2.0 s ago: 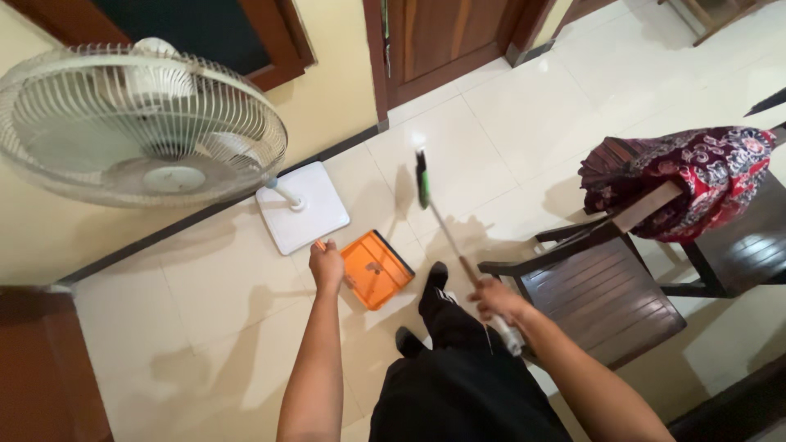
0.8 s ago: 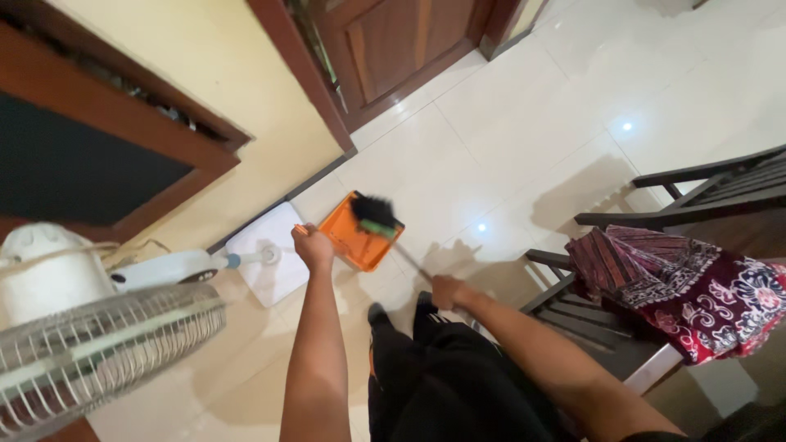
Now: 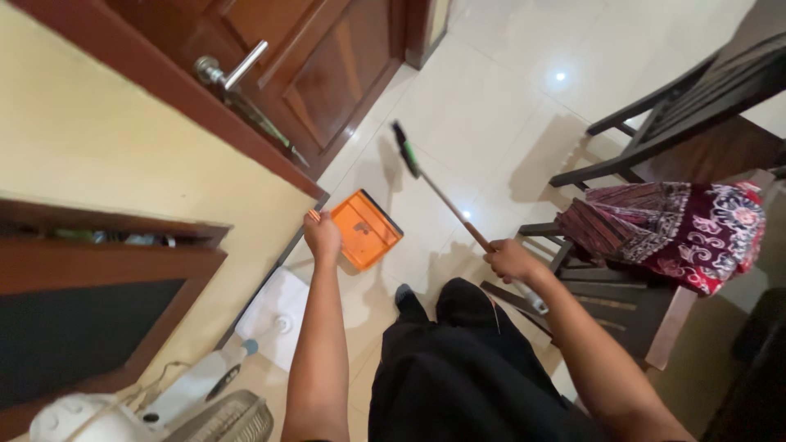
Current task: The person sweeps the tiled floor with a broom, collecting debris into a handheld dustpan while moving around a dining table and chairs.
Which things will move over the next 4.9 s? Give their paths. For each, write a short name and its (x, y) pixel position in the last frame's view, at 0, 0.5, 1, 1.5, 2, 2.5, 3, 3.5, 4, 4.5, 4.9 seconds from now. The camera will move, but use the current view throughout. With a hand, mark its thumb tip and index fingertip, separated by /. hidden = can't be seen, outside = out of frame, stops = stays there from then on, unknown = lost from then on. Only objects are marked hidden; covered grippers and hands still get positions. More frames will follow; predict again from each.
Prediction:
orange long-handled dustpan: (361, 230) (387, 170) (396, 134) (396, 133) (403, 132) (392, 112) (378, 114) (380, 122) (386, 100) (420, 41) (421, 48)
green and black broom: (454, 210) (502, 203) (505, 115) (442, 118) (444, 153) (499, 92) (476, 140) (402, 158) (468, 86) (552, 50) (521, 40)
left hand: (324, 210)/(317, 211) (347, 153)/(342, 158) (354, 123)/(352, 130) (354, 118)/(348, 124) (351, 109)/(345, 115) (347, 101)/(345, 108) (337, 102)/(332, 107) (341, 91)/(336, 92) (363, 56)/(356, 57) (385, 33)/(386, 35) (376, 39)/(374, 40)
right hand: (487, 256)/(488, 260) (501, 248)/(503, 249) (505, 153)/(510, 154) (472, 153)/(472, 150) (485, 171)/(484, 181) (523, 139)/(522, 142) (472, 181)/(480, 181) (435, 188)/(432, 194) (486, 128)/(484, 135) (541, 84)/(539, 95) (523, 73)/(528, 59)

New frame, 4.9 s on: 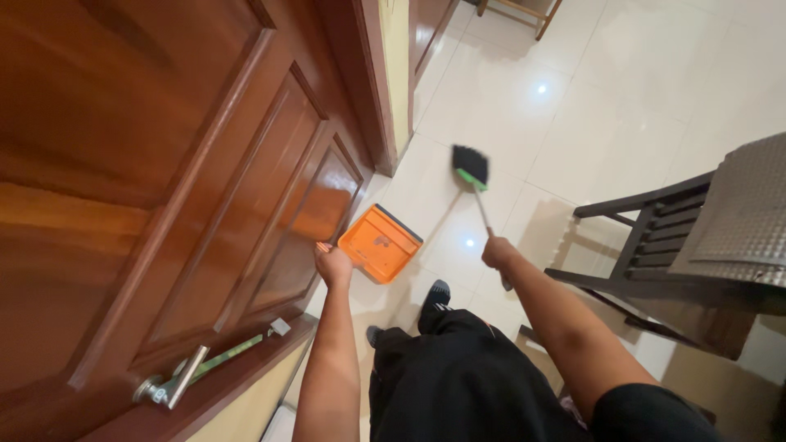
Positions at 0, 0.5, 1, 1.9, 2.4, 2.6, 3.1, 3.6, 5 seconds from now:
orange long-handled dustpan: (379, 243) (385, 251) (385, 244) (399, 257) (402, 265) (398, 269) (430, 304) (438, 328) (444, 307)
green and black broom: (483, 212) (430, 264) (458, 249) (485, 346) (397, 307) (413, 330) outside outside (466, 430)
left hand: (331, 248)/(330, 245) (337, 230)/(335, 228) (339, 228)/(334, 223) (382, 228)/(378, 223) (382, 239)/(380, 232) (382, 247)/(382, 244) (412, 253)/(411, 255) (430, 284)/(429, 280) (462, 265)/(460, 259)
right hand: (489, 251)/(493, 228) (469, 301)/(465, 297) (476, 302)/(475, 304) (463, 383)/(469, 378) (405, 350)/(401, 355) (415, 377)/(412, 383) outside outside (414, 440)/outside

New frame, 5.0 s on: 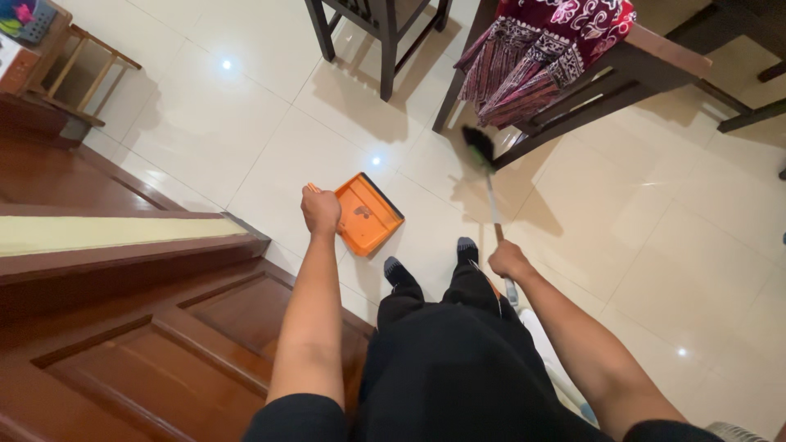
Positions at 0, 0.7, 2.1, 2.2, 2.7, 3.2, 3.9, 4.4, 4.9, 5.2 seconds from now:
orange long-handled dustpan: (365, 215) (356, 218) (321, 153) (317, 160) (300, 156) (273, 162) (267, 168) (265, 164) (282, 161) (284, 166)
green and black broom: (494, 206) (403, 242) (386, 161) (381, 174) (382, 129) (358, 111) (329, 167) (360, 95) (370, 117) (365, 161)
left hand: (321, 193)/(318, 192) (308, 198)/(309, 196) (266, 141)/(268, 142) (268, 138)/(268, 138) (235, 143)/(241, 147) (213, 172)/(215, 173) (216, 156)/(215, 159) (215, 167)/(216, 167) (244, 180)/(246, 182) (259, 175)/(257, 177)
right hand: (496, 257)/(500, 259) (436, 272)/(436, 277) (431, 199)/(431, 196) (426, 200)/(428, 200) (420, 169)/(420, 166) (383, 150)/(386, 141) (373, 195)/(373, 196) (386, 145)/(387, 148) (401, 139)/(413, 136) (404, 168)/(418, 166)

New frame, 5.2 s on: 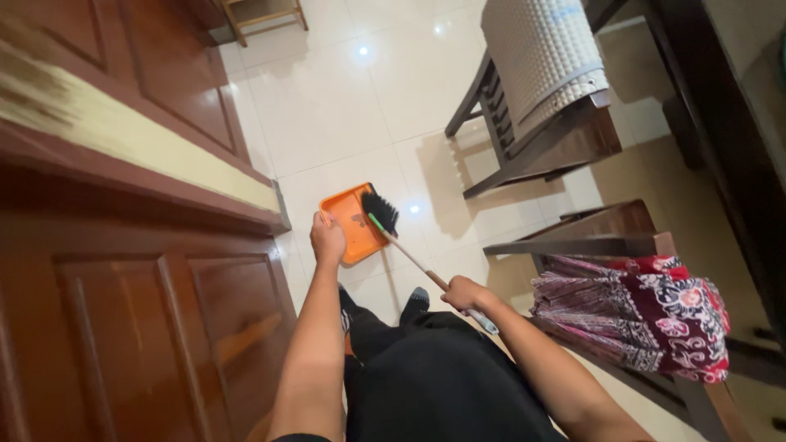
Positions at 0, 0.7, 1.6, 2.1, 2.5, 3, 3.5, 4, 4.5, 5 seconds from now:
orange long-handled dustpan: (356, 225) (334, 217) (314, 174) (302, 110) (296, 97) (304, 96) (275, 53) (259, 32) (251, 17) (255, 14)
green and black broom: (418, 264) (423, 208) (383, 138) (387, 31) (360, 82) (348, 85) (343, 20) outside outside (313, 18)
left hand: (332, 218)/(329, 217) (288, 211)/(292, 211) (262, 162)/(264, 161) (264, 128)/(265, 133) (254, 109)/(256, 115) (255, 100)/(251, 106) (240, 59)/(242, 64) (224, 33)/(222, 40) (221, 23)/(221, 30) (222, 17)/(221, 25)
right hand: (444, 297)/(455, 303) (452, 255)/(453, 266) (404, 180)/(403, 189) (405, 70)/(411, 75) (398, 106)/(400, 108) (390, 86)/(396, 95) (381, 43)/(387, 48) (366, 12)/(374, 20) outside (354, 1)/(362, 12)

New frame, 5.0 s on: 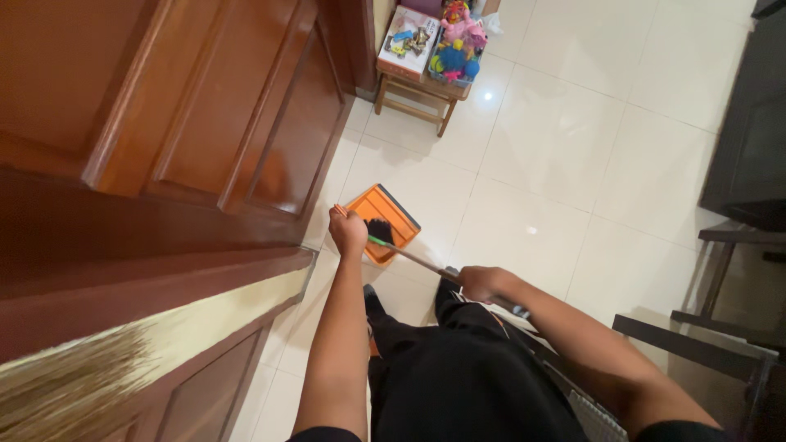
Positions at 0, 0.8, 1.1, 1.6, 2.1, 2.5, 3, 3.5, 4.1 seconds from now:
orange long-handled dustpan: (381, 221) (368, 243) (371, 260) (371, 274) (356, 300) (354, 323) (354, 326) (348, 328) (351, 321)
green and black broom: (427, 265) (459, 167) (429, 177) (427, 292) (452, 255) (465, 257) (416, 337) (438, 285) (431, 232)
left hand: (349, 211)/(345, 210) (326, 269)/(325, 267) (327, 301)/(325, 301) (325, 293)/(318, 292) (309, 310)/(305, 309) (306, 328)/(301, 323) (305, 325)/(302, 321) (304, 327)/(300, 320) (309, 342)/(310, 338)
right hand: (472, 292)/(474, 294) (483, 204)/(486, 204) (463, 214)/(465, 210) (490, 301)/(489, 303) (504, 296)/(502, 290) (489, 294)/(494, 292) (464, 357)/(460, 347) (482, 324)/(482, 321) (462, 260)/(466, 266)

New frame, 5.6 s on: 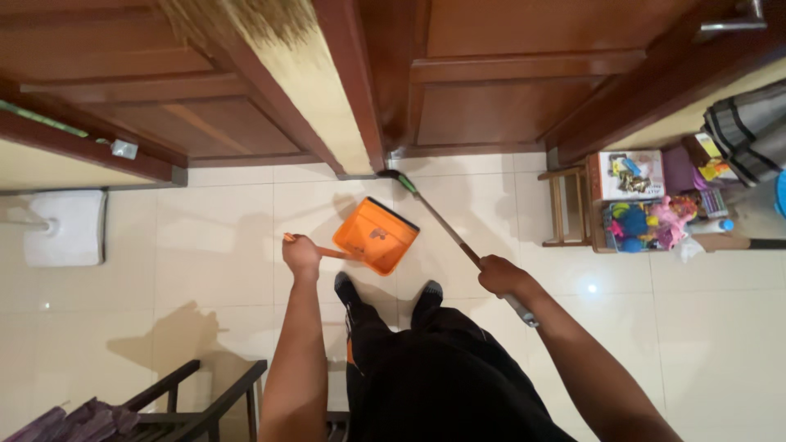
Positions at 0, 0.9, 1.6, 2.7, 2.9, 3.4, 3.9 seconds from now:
orange long-handled dustpan: (375, 235) (315, 268) (292, 275) (265, 269) (266, 262) (293, 246) (327, 242)
green and black broom: (451, 232) (394, 273) (382, 232) (382, 241) (408, 240) (356, 259) (401, 267)
left hand: (299, 237)/(305, 241) (247, 279)/(252, 282) (231, 289)/(235, 293) (228, 241)/(231, 243) (235, 230)/(238, 230) (253, 225)/(257, 229) (290, 220)/(292, 220)
right hand: (486, 275)/(484, 275) (429, 307)/(431, 303) (405, 270)/(409, 262) (418, 278)/(420, 282) (428, 280)/(433, 282) (377, 303)/(381, 298) (435, 305)/(439, 309)

